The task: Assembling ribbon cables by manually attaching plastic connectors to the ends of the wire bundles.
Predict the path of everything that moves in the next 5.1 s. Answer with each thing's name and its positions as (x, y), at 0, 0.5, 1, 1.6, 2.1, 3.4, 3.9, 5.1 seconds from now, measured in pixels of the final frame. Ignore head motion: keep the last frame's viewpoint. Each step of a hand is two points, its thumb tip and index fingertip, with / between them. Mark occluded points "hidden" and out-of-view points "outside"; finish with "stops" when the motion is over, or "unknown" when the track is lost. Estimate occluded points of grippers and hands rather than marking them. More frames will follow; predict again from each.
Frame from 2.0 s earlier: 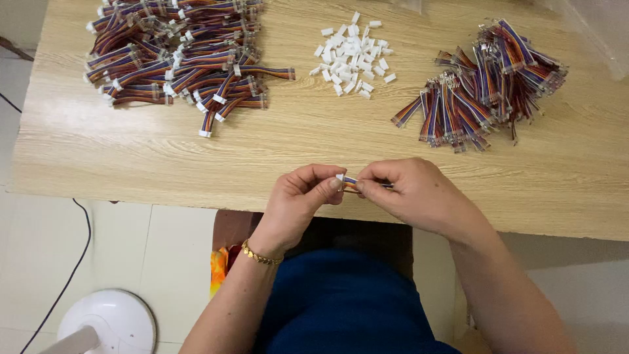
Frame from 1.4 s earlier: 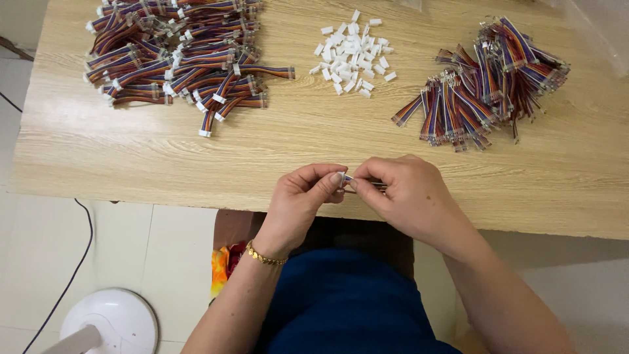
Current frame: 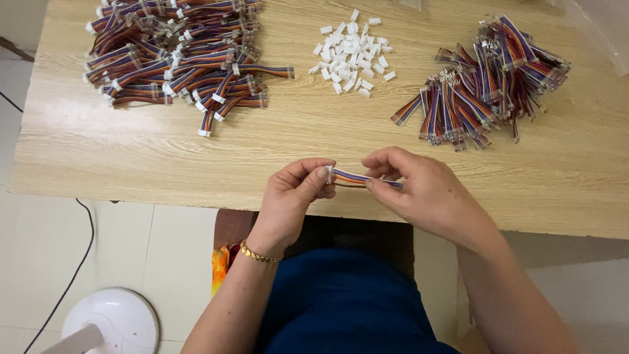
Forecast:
multicolored ribbon cable: (362, 180) (361, 181) (360, 183) (353, 182) (353, 181) (339, 163) (338, 164) (351, 173)
white plastic connector: (329, 174) (332, 176) (341, 177) (341, 177) (342, 178) (323, 162) (322, 159) (330, 160)
left hand: (325, 169)/(331, 163) (329, 170)/(335, 165) (340, 176)/(345, 170) (340, 177)/(345, 172) (341, 177)/(346, 172) (316, 155)/(326, 149) (316, 155)/(326, 149) (323, 156)/(334, 151)
right hand: (371, 183)/(367, 168) (366, 189)/(366, 186) (354, 184)/(356, 187) (354, 179)/(360, 188) (351, 179)/(360, 189) (344, 165)/(350, 166) (344, 165)/(348, 168) (359, 172)/(346, 172)

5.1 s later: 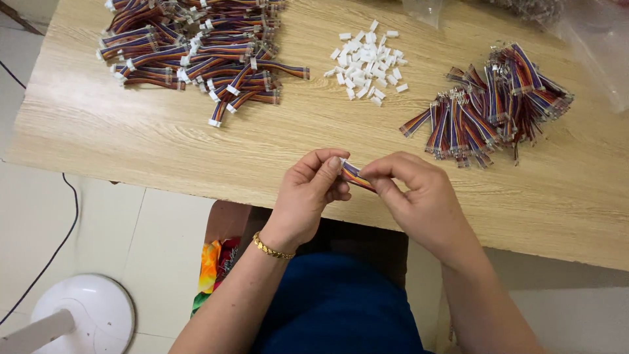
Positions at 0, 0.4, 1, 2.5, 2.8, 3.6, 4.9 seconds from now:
multicolored ribbon cable: (363, 178) (365, 178) (368, 177) (374, 169) (368, 163) (386, 145) (385, 155)
white plastic connector: (342, 163) (342, 164) (350, 168) (349, 162) (335, 153) (350, 132) (357, 142)
left hand: (336, 158)/(347, 155) (337, 159)/(346, 155) (345, 166)/(352, 159) (345, 157)/(353, 154) (330, 148)/(339, 145) (326, 134)/(337, 123) (358, 157)/(359, 159)
right hand: (373, 177)/(360, 175) (363, 182)/(365, 181) (367, 179)/(366, 182) (364, 168)/(365, 168) (396, 169)/(394, 160) (421, 149)/(428, 133) (398, 160)/(399, 152)

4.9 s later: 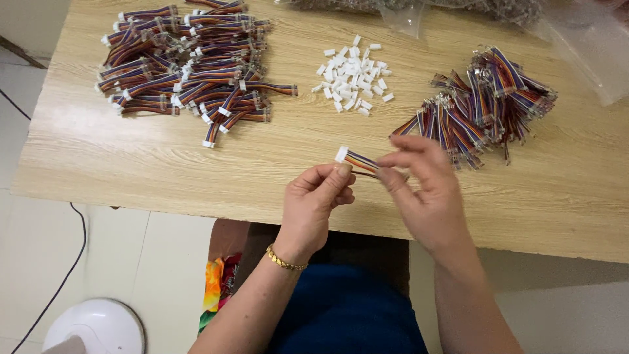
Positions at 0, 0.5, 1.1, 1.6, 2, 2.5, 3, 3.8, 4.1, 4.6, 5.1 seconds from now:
multicolored ribbon cable: (370, 165) (376, 174) (360, 183) (366, 181) (367, 181) (367, 181) (364, 182) (361, 181) (358, 179) (359, 178) (229, 69)
white plastic connector: (342, 154) (356, 162) (340, 174) (347, 178) (347, 177) (348, 178) (346, 178) (345, 177) (342, 177) (347, 176) hidden
left hand: (345, 169)/(347, 170) (353, 182)/(349, 177) (338, 171)/(344, 169) (342, 179)/(353, 165) (345, 180)/(354, 165) (345, 180)/(354, 167) (344, 181)/(352, 167) (345, 181)/(349, 169) (340, 178)/(344, 165) (347, 178)/(351, 165) (208, 77)/(204, 71)
right hand: (381, 169)/(382, 162) (367, 180)/(370, 185) (362, 198)/(363, 205) (368, 193)/(374, 198) (369, 191)/(373, 195) (370, 188)/(377, 197) (363, 190)/(372, 201) (361, 187)/(367, 196) (362, 189)/(364, 192) (361, 185)/(364, 189) (487, 147)/(491, 133)

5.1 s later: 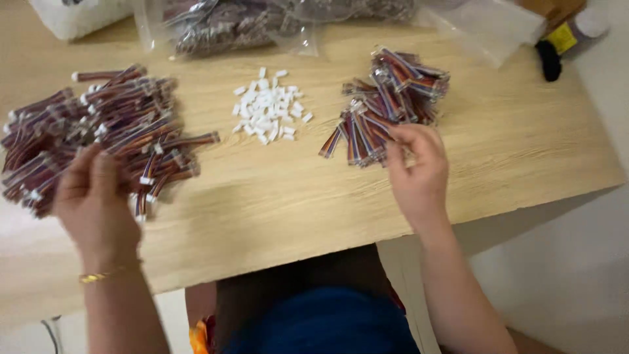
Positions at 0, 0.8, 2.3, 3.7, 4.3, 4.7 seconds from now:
multicolored ribbon cable: hidden (392, 105) (333, 198) (305, 218) (301, 201) (310, 186)
left hand: (108, 156)/(102, 151) (200, 222)/(184, 203) (308, 215)/(316, 222) (298, 219)/(296, 222) (255, 144)/(259, 138) (264, 138)/(265, 138)
right hand: (392, 144)/(391, 131) (411, 117)/(413, 109) (356, 177)/(350, 153) (309, 217)/(319, 219) (305, 200)/(304, 207) (310, 187)/(310, 193)

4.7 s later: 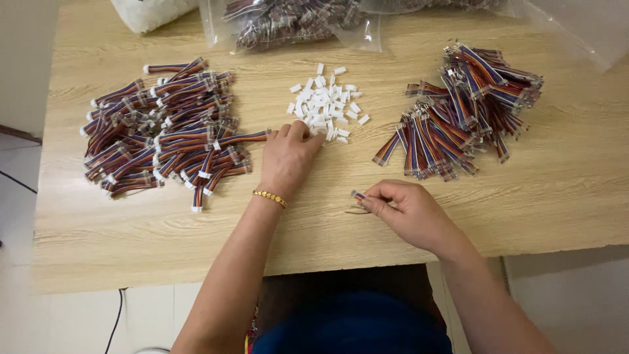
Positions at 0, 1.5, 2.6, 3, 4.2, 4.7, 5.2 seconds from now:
multicolored ribbon cable: (365, 201) (350, 239) stops
left hand: (318, 141)/(319, 141) (322, 225)/(334, 213) (327, 225)/(337, 214) (329, 227)/(335, 216) stops
right hand: (364, 202)/(363, 207) (352, 243)/(358, 251) (357, 242)/(361, 251) (358, 240)/(363, 250) stops

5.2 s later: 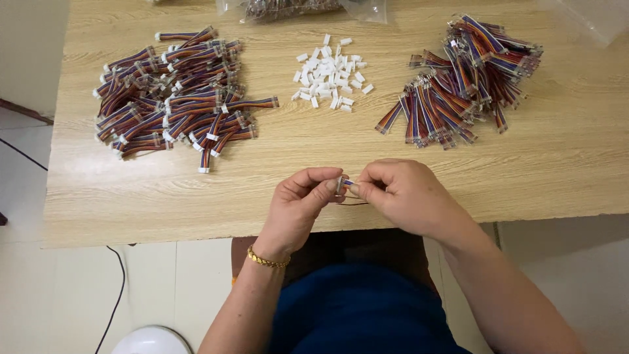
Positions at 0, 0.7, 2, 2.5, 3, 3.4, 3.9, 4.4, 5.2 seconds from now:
right hand: (358, 189)/(366, 199) (352, 184)/(354, 192) (352, 176)/(354, 180) (351, 180)/(360, 186) (355, 180)/(361, 187) (356, 180)/(364, 187) (356, 188)/(359, 189) (356, 190)/(361, 197) (356, 184)/(356, 187)

